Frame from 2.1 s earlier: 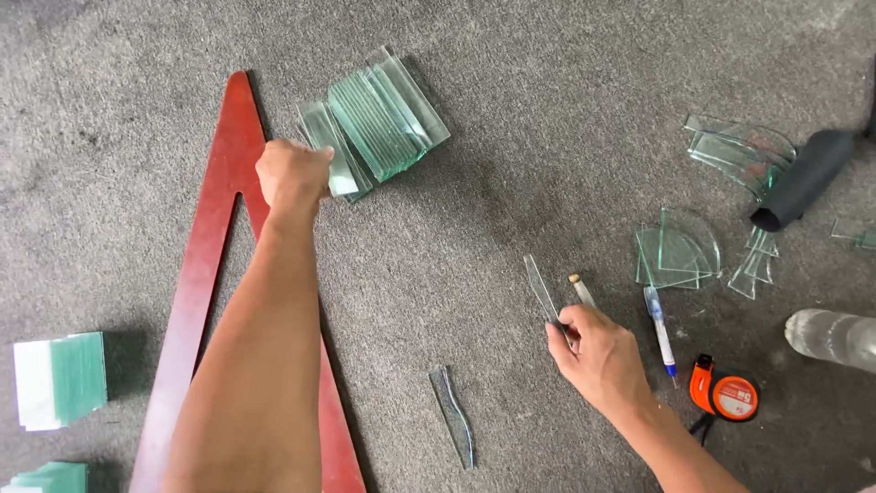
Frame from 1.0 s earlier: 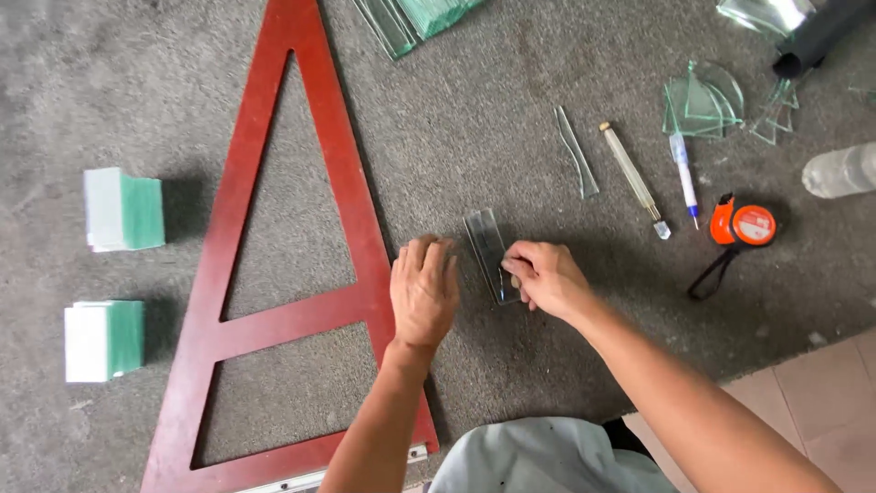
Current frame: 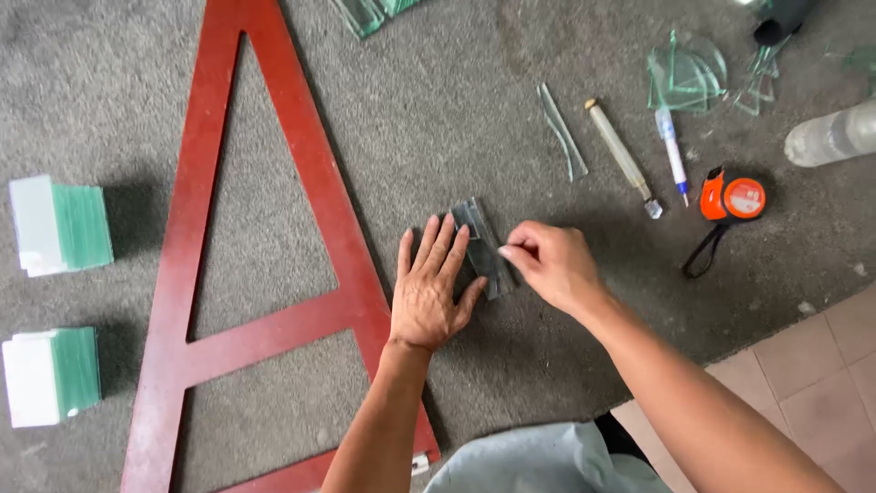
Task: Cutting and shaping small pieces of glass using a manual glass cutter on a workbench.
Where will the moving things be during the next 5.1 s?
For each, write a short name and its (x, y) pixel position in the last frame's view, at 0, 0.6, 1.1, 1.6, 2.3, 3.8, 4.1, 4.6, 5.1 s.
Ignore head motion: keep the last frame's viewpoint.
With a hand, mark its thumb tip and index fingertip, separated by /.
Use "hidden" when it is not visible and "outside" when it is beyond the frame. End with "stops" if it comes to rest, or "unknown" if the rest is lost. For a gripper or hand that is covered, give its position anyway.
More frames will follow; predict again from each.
glass cutter with brass end: (621, 156) (652, 176) (658, 314) (629, 297) (550, 250) (544, 250) (544, 252) (544, 259) (550, 269)
left hand: (486, 279)/(467, 226) (483, 276)/(461, 219) (486, 300)/(475, 240) (488, 306)/(484, 250) (488, 306)/(483, 251) (477, 304)/(484, 251) stops
right hand: (515, 250)/(518, 250) (643, 212)/(649, 209) (614, 307)/(601, 293) (580, 291)/(578, 280) (495, 227)/(501, 227) (500, 228)/(503, 234) (503, 229)/(504, 238) (502, 236)/(505, 246) (508, 246)/(513, 258)

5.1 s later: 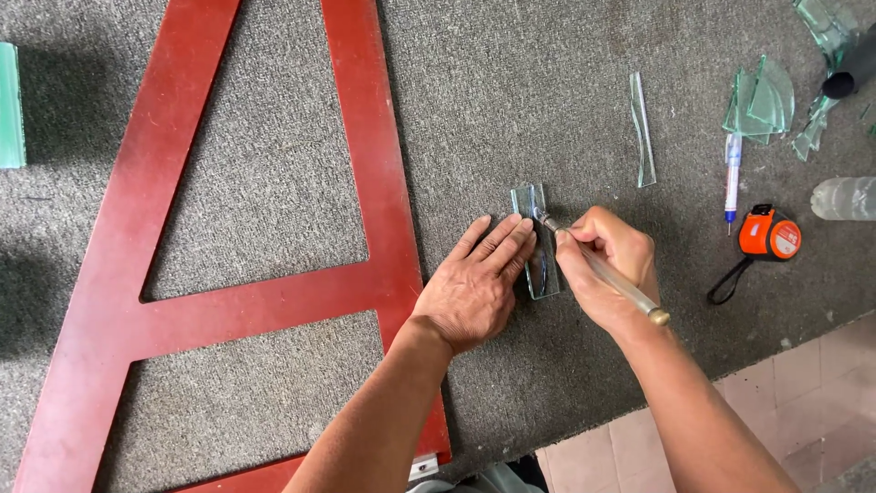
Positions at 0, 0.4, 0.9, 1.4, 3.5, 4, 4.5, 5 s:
clear glass strip: (535, 241) (535, 243) (536, 239) (541, 241) (505, 225) stops
glass cutter with brass end: (602, 268) (609, 279) (618, 287) (615, 308) (655, 229) stops
white and blue marker pen: (732, 182) (732, 182) (732, 182) (732, 182) (732, 182) (728, 200) (737, 275) outside
translucent pen cap: (734, 148) (734, 148) (734, 148) (734, 148) (734, 148) (709, 157) (681, 243) (686, 200)
left hand: (502, 290)/(530, 235) (501, 288)/(529, 236) (500, 284)/(529, 231) (500, 284)/(530, 231) (607, 195)/(570, 199) (746, 156)/(730, 159) (714, 217)/(732, 224) (760, 202)/(776, 221)
right hand: (568, 238)/(574, 252) (574, 250)/(582, 266) (583, 258)/(592, 276) (580, 275)/(589, 293) unknown

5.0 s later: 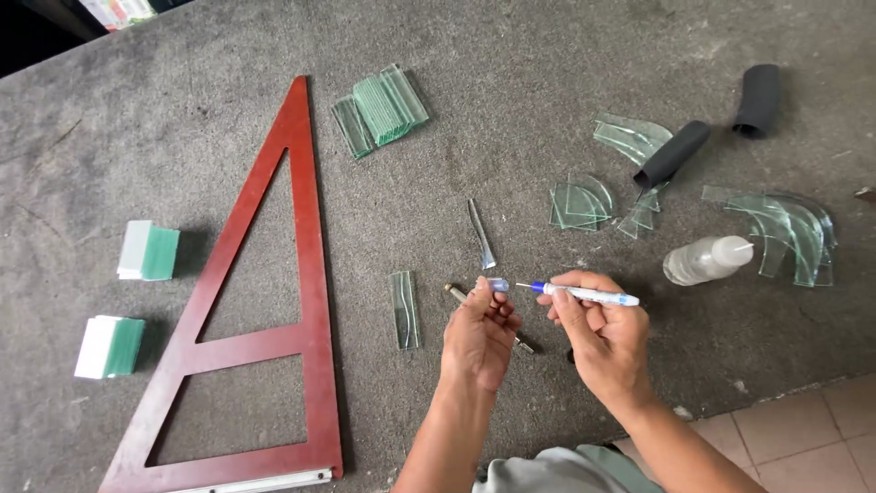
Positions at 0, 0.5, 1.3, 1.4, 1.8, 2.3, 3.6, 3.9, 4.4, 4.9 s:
clear glass strip: (405, 310) (405, 310) (374, 325) (410, 283) (390, 311) (425, 283) (368, 407) (370, 404) (373, 417) (385, 400)
white and blue marker pen: (582, 293) (569, 309) (552, 240) stops
translucent pen cap: (497, 285) (531, 318) (571, 259) stops
blue-handled pliers: (868, 194) (868, 194) (868, 194) (868, 194) hidden hidden (483, 468) (485, 470) (489, 467) (488, 457)
left hand: (475, 278)/(492, 289) (518, 306)/(530, 316) (413, 304)/(403, 312) (408, 303)/(396, 313) (395, 322)/(375, 323) (419, 290)/(429, 303) (389, 439)/(384, 478) (391, 437)/outside (393, 436)/outside (399, 422)/(402, 468)
right hand: (556, 299)/(552, 282) (550, 315)/(547, 305) (808, 220)/(826, 206) outside unknown

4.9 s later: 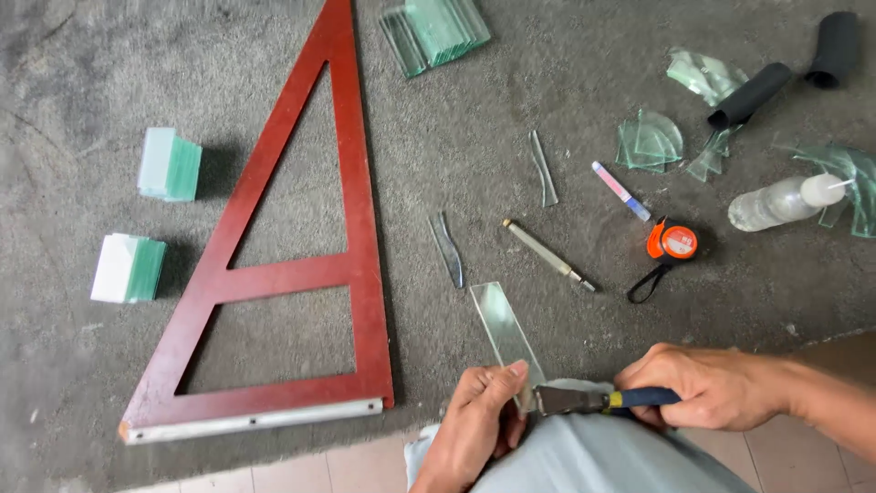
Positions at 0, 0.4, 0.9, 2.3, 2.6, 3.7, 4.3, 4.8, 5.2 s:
clear glass strip: (508, 342) (514, 326) (449, 295) (451, 254) (453, 257) (456, 266) (455, 270) (488, 281) (499, 288)
glass cutter with brass end: (549, 255) (549, 255) (549, 255) (556, 272) (556, 269) (560, 283) stops
blue-handled pliers: (616, 400) (605, 389) (614, 267) (629, 252) (629, 252) (614, 263) (638, 282) (584, 338) (587, 347)
left hand: (516, 367)/(523, 413) (516, 346)/(509, 385) (467, 314)/(480, 329) (472, 283)/(475, 305) (475, 284)/(477, 306) (469, 293)/(475, 316) (465, 299)/(471, 319) (493, 322)/(488, 347) (499, 321)/(498, 352)
right hand: (662, 419)/(665, 424) (660, 400)/(651, 401) (631, 299)/(636, 282) (579, 253)/(557, 264) (577, 254)/(556, 265) (636, 304)/(634, 279) (652, 320)/(658, 323) (639, 345)/(606, 357) (633, 353)/(633, 361)

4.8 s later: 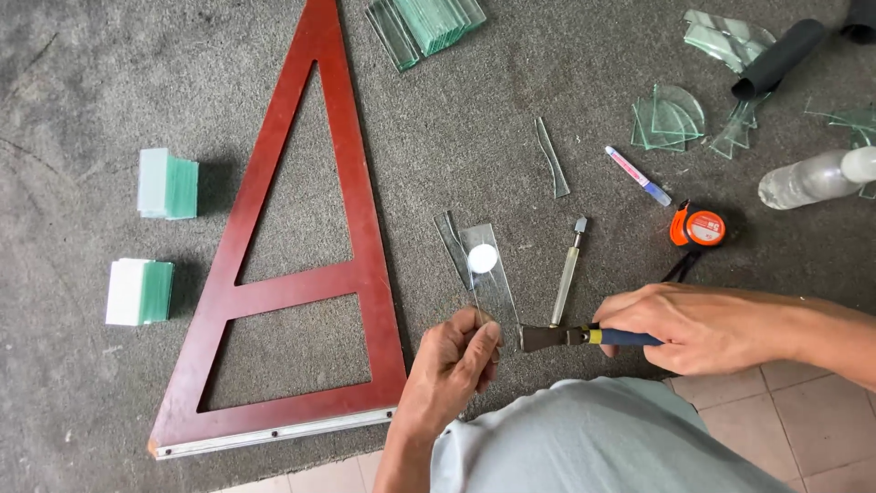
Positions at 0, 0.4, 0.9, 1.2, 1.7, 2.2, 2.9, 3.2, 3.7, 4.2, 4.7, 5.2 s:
clear glass strip: (491, 285) (503, 292) (518, 314) (522, 336) (452, 256) (463, 251) (457, 260) (461, 253) (431, 228) (419, 197) stops
narrow curved glass offcut: (552, 156) (552, 156) (552, 156) (552, 156) (552, 156) (552, 156) (552, 156) (552, 156) (550, 136) (565, 135) (573, 148) (579, 141)
narrow curved glass offcut: hidden hidden hidden hidden (563, 211) (548, 166) (545, 171) (545, 171) (538, 148) (559, 141) (570, 154) (573, 144)
blue-handled pliers: (597, 336) (601, 345) (610, 367) (622, 380) (619, 243) (609, 181) (657, 251) (664, 255) stops
left hand: (499, 328)/(494, 354) (505, 328)/(506, 360) (522, 338)/(514, 387) (514, 350)/(514, 399) (470, 294)/(473, 312) (475, 281)/(474, 297) (477, 269)/(445, 270) (473, 265)/(448, 266) (436, 232)/(416, 236) (417, 205)/(391, 213) (383, 261)/(354, 255) (380, 266)/(353, 264)
right hand: (656, 344)/(622, 357) (651, 353)/(651, 361) (672, 375)/(660, 375) (667, 389)/(673, 387) (660, 253)/(665, 260) (638, 184)/(655, 185) (666, 286)/(674, 266) (609, 246)/(619, 237) (548, 182)/(557, 184) (565, 167)/(582, 172) (560, 133)/(569, 131) (470, 21)/(476, 24)

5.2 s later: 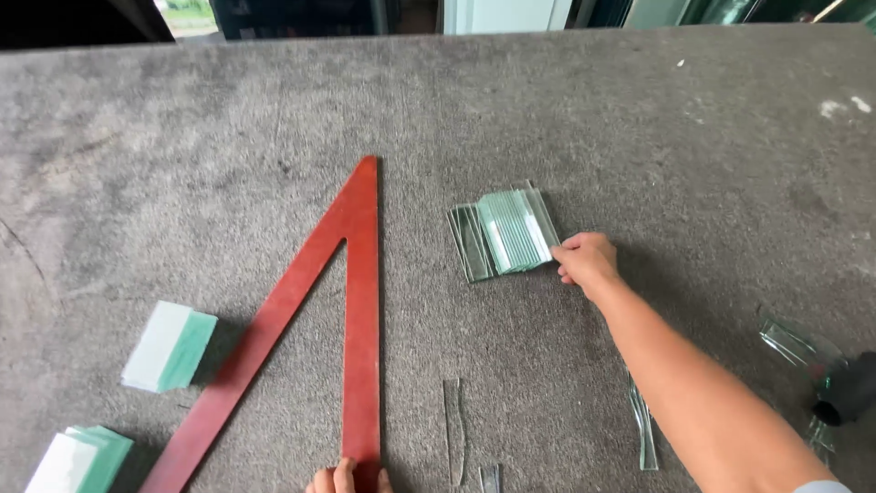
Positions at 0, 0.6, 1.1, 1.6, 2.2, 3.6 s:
clear glass strip: (545, 222) (584, 454) outside outside hidden outside
left hand: (382, 471)/(352, 463) (379, 473)/(365, 462) outside outside outside outside
right hand: (558, 253)/(561, 255) outside/(601, 492) outside outside outside outside

